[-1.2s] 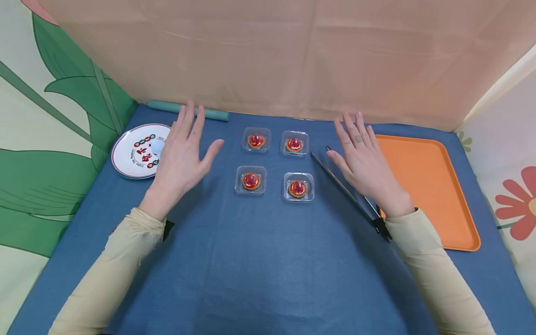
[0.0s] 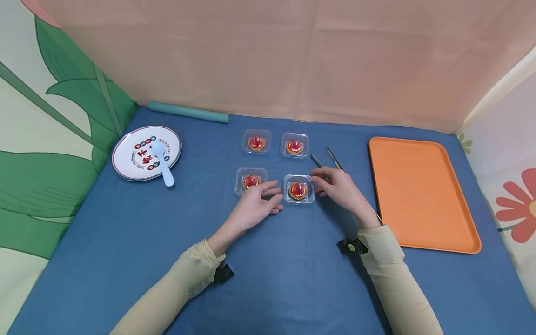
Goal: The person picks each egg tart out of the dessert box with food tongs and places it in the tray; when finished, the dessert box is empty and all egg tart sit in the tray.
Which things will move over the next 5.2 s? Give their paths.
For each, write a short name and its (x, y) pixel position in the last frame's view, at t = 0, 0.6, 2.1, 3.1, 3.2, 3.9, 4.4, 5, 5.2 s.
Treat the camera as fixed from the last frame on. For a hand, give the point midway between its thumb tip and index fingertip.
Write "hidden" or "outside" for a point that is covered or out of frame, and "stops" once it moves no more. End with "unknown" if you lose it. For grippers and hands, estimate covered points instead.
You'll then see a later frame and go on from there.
clear plastic domed lid: (298, 188) (298, 189) (295, 188) (296, 188) (296, 188) (296, 188) (297, 186) (303, 188) (311, 195)
left hand: (277, 188) (283, 189) (281, 187) (281, 188) (282, 188) (282, 187) (282, 187) (288, 194) (292, 198)
right hand: (307, 177) (305, 180) (304, 180) (304, 180) (304, 179) (304, 179) (306, 177) (315, 175) (320, 181)

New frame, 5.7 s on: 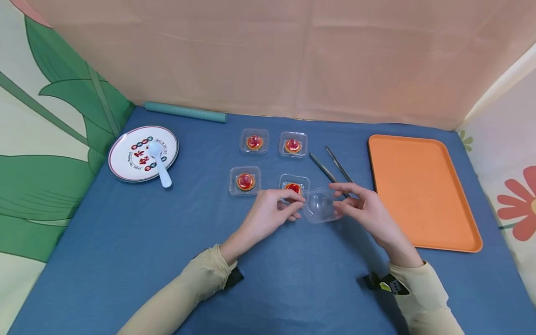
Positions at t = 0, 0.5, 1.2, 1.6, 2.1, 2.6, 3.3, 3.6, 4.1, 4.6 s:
clear plastic domed lid: (321, 205) (322, 214) (323, 218) (321, 219) (325, 222) stops
left hand: (302, 205) (307, 208) (305, 211) (305, 211) (278, 195) (230, 165) (224, 172) (226, 177) stops
right hand: (328, 195) (331, 207) (328, 210) (326, 210) (330, 199) (303, 189) (272, 167) (265, 165) (257, 163) (253, 168)

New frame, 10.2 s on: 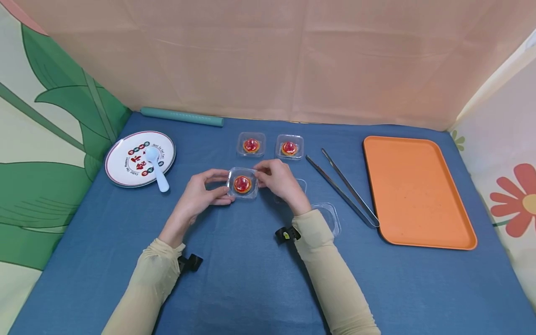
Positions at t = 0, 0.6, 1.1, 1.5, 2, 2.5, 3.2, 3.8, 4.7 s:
clear plastic domed lid: (242, 182) (240, 180) (228, 174) (221, 174) (215, 176) (210, 176) (203, 181) (201, 185) (201, 186)
left hand: (224, 180) (222, 179) (210, 173) (205, 175) (194, 175) (188, 174) (186, 180) stops
right hand: (249, 172) (248, 167) (236, 159) (234, 163) (227, 168) (221, 172) (213, 179) (206, 188) (205, 182)

